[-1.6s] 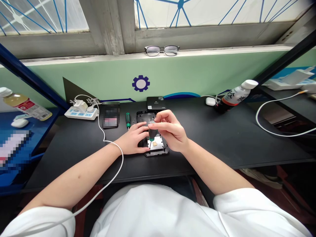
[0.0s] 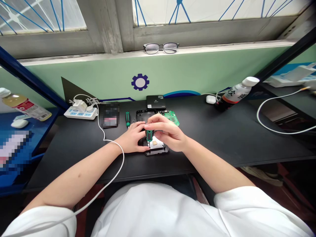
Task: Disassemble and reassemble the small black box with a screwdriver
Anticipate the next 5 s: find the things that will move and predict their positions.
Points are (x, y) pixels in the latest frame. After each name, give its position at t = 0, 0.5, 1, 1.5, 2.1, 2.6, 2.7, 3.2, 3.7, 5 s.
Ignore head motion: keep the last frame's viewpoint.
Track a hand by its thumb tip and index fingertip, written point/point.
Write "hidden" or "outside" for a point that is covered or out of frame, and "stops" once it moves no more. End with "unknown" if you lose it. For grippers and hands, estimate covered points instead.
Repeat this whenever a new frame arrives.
green and black screwdriver: (149, 136) (154, 127) (162, 121) (160, 123) (165, 122) (162, 124) stops
black box half with silver plate: (156, 144) (156, 143) (155, 143) (156, 143) (152, 141) stops
left hand: (148, 148)/(151, 136) (147, 145)/(149, 141) (136, 124)/(137, 124) (149, 148)/(149, 140) (147, 148)/(145, 140) stops
right hand: (154, 134)/(143, 130) (153, 128)/(151, 117) (160, 123)/(155, 114) (159, 125)/(153, 117) (159, 122)/(161, 113) (156, 125)/(157, 116) (155, 127)/(156, 118) (165, 118)/(155, 118) (159, 124)/(164, 114) (165, 117)/(160, 116)

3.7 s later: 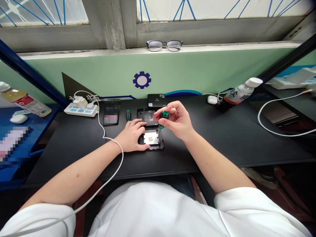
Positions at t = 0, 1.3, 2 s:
left hand: (148, 147)/(144, 137) (148, 147)/(143, 138) (147, 137)/(144, 136)
right hand: (160, 123)/(166, 113) (167, 116)/(162, 114) (169, 115)/(160, 116)

